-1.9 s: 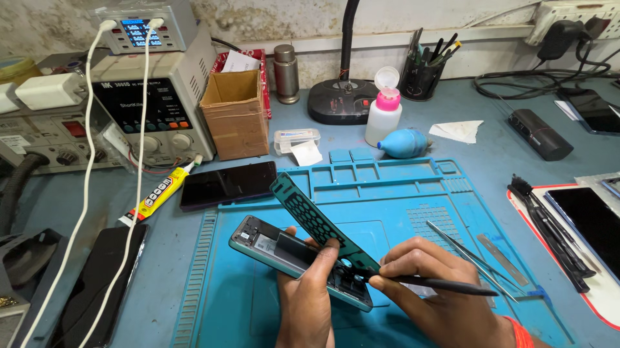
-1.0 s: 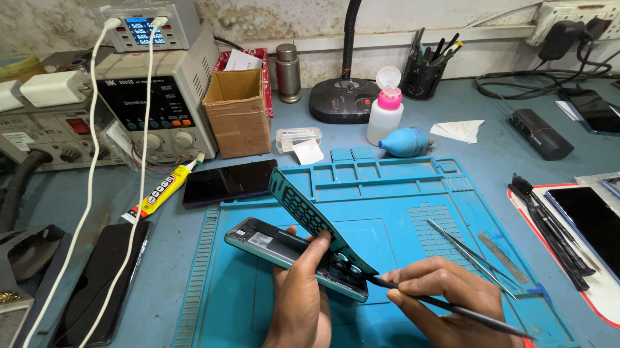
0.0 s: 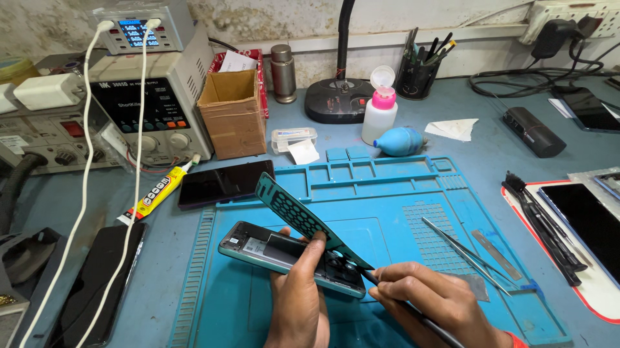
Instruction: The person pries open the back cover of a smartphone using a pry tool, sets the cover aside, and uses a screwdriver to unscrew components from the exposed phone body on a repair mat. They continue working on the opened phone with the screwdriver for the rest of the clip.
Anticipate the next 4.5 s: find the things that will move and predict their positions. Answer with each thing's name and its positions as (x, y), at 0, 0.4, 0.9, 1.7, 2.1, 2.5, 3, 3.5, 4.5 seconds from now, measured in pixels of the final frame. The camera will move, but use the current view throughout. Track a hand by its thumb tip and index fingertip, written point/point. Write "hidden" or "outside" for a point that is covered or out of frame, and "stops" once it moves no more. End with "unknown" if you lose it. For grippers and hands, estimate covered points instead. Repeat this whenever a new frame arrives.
opened smartphone body: (290, 260) (282, 251) (273, 249) (248, 248) (229, 243) (154, 227) (44, 228) outside (49, 186)
teal phone back cover: (308, 222) (302, 213) (293, 212) (274, 208) (256, 203) (183, 176) (54, 156) (45, 87) (123, 103)
black pry tool: (418, 315) (419, 310) (415, 302) (413, 261) (395, 226) (338, 160) (284, 131) stops
left hand: (316, 237)/(293, 228) (310, 227)/(287, 218) (300, 223)/(278, 215) (275, 224)/(255, 211) (258, 217)/(244, 204) (161, 191)/(175, 179) (49, 187)/(88, 156) outside/(27, 96) (38, 150)/(88, 116)
right hand: (377, 297)/(388, 292) (373, 291)/(385, 284) (364, 286)/(377, 276) (350, 267)/(363, 259) (337, 254)/(350, 243) (345, 201)/(355, 179) outside/(69, 195) (63, 176)/(93, 163) (149, 156)/(162, 160)

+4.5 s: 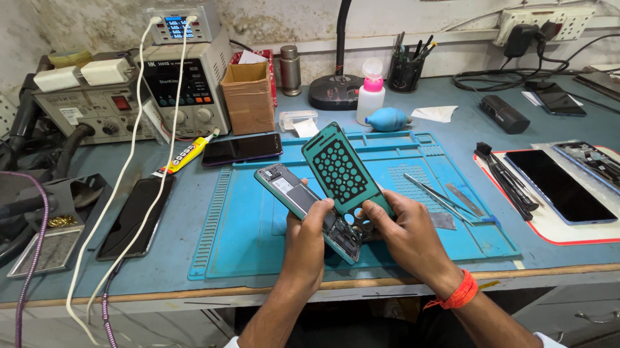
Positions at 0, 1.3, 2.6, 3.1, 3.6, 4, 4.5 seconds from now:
opened smartphone body: (307, 214) (306, 214) (297, 214) (297, 217) (304, 212) (332, 204) (323, 191)
teal phone back cover: (346, 178) (348, 179) (369, 165) (368, 171) (386, 150) (457, 141) (461, 143)
left hand: (324, 200)/(308, 179) (323, 202)/(309, 179) (287, 188)/(320, 192) (280, 194)/(321, 192) (291, 182)/(327, 185) (345, 200)/(347, 177) (329, 198)/(341, 159)
right hand: (366, 203)/(357, 203) (370, 200)/(359, 203) (386, 187)/(371, 185) (387, 191)/(372, 188) (397, 183)/(387, 181) (452, 183)/(445, 180) (456, 190)/(447, 184)

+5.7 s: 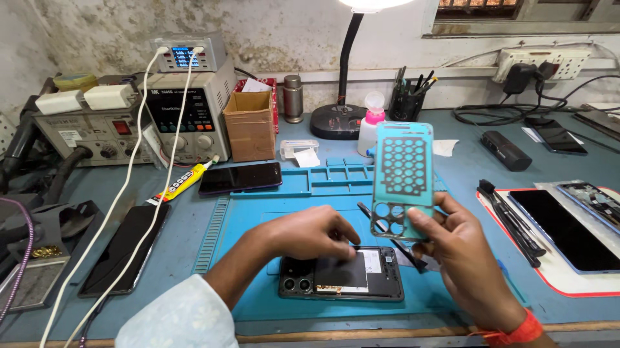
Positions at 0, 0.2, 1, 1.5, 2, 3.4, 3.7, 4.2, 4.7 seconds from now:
teal phone back cover: (403, 181) (381, 186) (254, 206) (249, 206) stops
black pry tool: (392, 239) (393, 237) (396, 229) (406, 222) (403, 220) (455, 235) (460, 233) stops
metal tweezers: (418, 219) (418, 219) (418, 219) (418, 219) (418, 219) (479, 236) (476, 232) (472, 225) (472, 225)
narrow metal blade: (469, 241) (469, 241) hidden hidden hidden (471, 228) (474, 223) (478, 215) (478, 215)
thin silver metal opening card: (429, 263) (429, 263) (429, 263) (401, 258) (404, 262) (465, 227) (472, 223) stops
left hand: (348, 258)/(356, 240) (337, 190)/(345, 195) (252, 184)/(256, 160) (368, 287)/(368, 231) (353, 310)/(368, 247) (428, 211)/(434, 212) (471, 232)/(495, 211) unknown
right hand: (416, 211)/(411, 203) (391, 218)/(386, 207) (413, 245)/(410, 229) (410, 262)/(405, 234) (418, 269)/(408, 247) (459, 212)/(470, 216) (499, 212)/(516, 211) (489, 206)/(507, 197) (507, 202)/(526, 209)

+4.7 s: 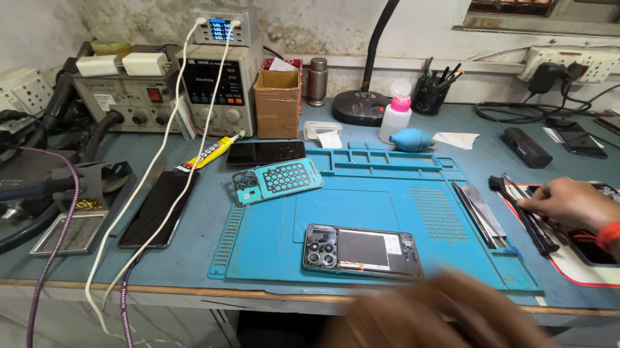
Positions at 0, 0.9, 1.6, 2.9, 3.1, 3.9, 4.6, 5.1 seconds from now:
opened smartphone body: (361, 252) (389, 249) (402, 248) (388, 241) stops
black precision screwdriver: (533, 218) (531, 220) (473, 180) (455, 190) (455, 191) (456, 190) (460, 184) (430, 211)
right hand: (518, 203)/(535, 212) (548, 224)/(561, 232) (476, 172)/(480, 170) (441, 185)/(440, 186) (440, 186)/(438, 187) (440, 185)/(440, 186) (450, 182)/(474, 155) (418, 218)/(460, 172)

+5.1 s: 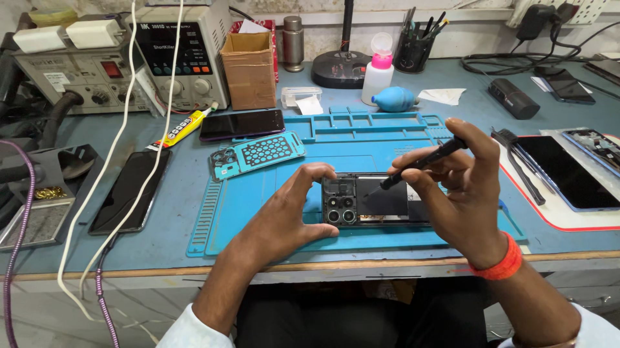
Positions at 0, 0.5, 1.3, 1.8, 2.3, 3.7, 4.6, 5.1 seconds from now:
black precision screwdriver: (417, 166) (375, 163) (346, 156) (355, 154) stops
left hand: (337, 236)/(329, 176) (338, 235)/(325, 183) (346, 176)/(339, 126) (359, 172)/(348, 118) (359, 170)/(350, 118) (361, 173)/(348, 121) (356, 167)/(351, 121) (358, 165)/(344, 117)
right hand: (405, 175)/(446, 123) (367, 170)/(384, 114) (344, 152)/(331, 111) (350, 150)/(343, 107) stops

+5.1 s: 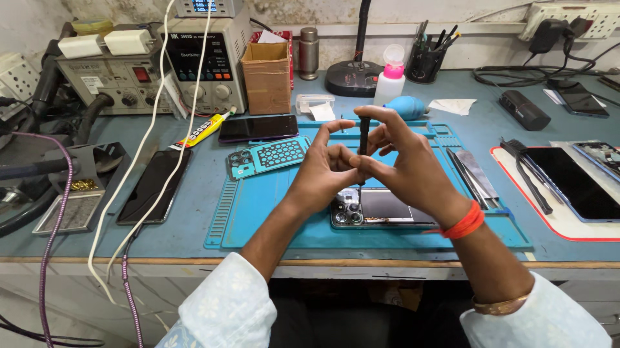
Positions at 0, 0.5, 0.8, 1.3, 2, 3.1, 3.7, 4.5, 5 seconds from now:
black precision screwdriver: (362, 159) (363, 158) (365, 160) (370, 147) (368, 149) (363, 147) (365, 151) stops
left hand: (368, 172)/(355, 124) (368, 180)/(361, 131) (348, 180)/(358, 142) (356, 204)/(355, 184) (345, 194)/(351, 174) (346, 242)/(338, 170) stops
right hand: (359, 160)/(358, 112) (357, 162)/(358, 110) (362, 163)/(362, 111) (368, 151)/(373, 97) (361, 147)/(371, 102) (356, 144)/(356, 96) (358, 150)/(355, 107) (356, 155)/(355, 106) (358, 158)/(350, 108)

